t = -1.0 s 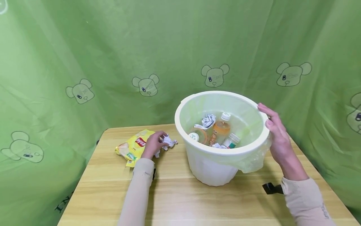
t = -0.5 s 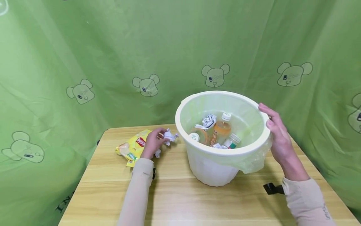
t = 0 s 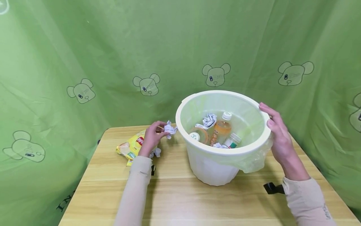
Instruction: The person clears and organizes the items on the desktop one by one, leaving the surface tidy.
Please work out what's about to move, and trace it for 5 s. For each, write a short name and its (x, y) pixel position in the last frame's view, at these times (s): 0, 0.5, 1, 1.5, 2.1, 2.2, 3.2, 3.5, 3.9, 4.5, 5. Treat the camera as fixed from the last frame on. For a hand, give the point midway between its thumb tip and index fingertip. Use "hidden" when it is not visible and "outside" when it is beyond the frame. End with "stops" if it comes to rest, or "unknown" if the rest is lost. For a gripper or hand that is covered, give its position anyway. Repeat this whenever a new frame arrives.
crumpled white paper ball: (170, 129) (168, 125) (167, 119) (165, 111) (166, 103) (167, 102) (185, 100) (195, 103) (207, 109) (210, 113) (225, 143)
left hand: (177, 129) (175, 124) (172, 120) (170, 112) (170, 105) (170, 104) (188, 102) (198, 105) (208, 110) (212, 112) (214, 113)

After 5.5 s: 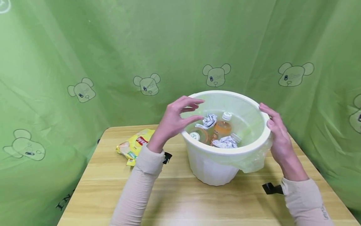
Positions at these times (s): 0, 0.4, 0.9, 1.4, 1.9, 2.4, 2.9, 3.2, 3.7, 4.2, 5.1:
crumpled white paper ball: (156, 152) (156, 152) (156, 152) (156, 152) (156, 151) (155, 151) (157, 149) (160, 148) (160, 144) (159, 139) (157, 129)
left hand: (210, 109) (191, 104) (175, 123) (170, 143) (168, 148) (167, 150) (169, 145) (170, 143) (170, 140) (168, 135) (165, 125)

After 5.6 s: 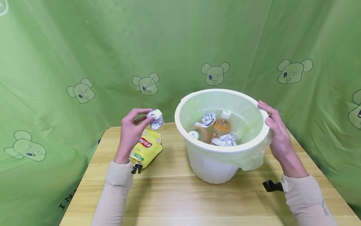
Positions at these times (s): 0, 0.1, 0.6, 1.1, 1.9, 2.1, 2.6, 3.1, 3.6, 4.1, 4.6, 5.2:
crumpled white paper ball: (155, 119) (156, 117) (162, 110) (175, 106) (205, 111) (208, 113) (211, 120) hidden hidden hidden hidden hidden
left hand: (161, 115) (162, 113) (167, 105) (180, 102) (210, 108) (213, 111) (217, 114) (217, 114) (214, 113) (183, 108) (154, 123) (140, 139)

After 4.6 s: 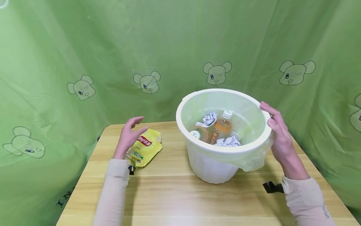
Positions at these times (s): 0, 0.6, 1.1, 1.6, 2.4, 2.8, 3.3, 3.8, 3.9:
yellow Lay's chip bag: (143, 146) (143, 146) (141, 148) (142, 147) (144, 133) (146, 127) (145, 117) (155, 106) (159, 105)
left hand: (155, 122) (140, 138) (140, 143) (139, 142) (137, 128) (137, 122) (136, 112) (144, 100) (148, 98)

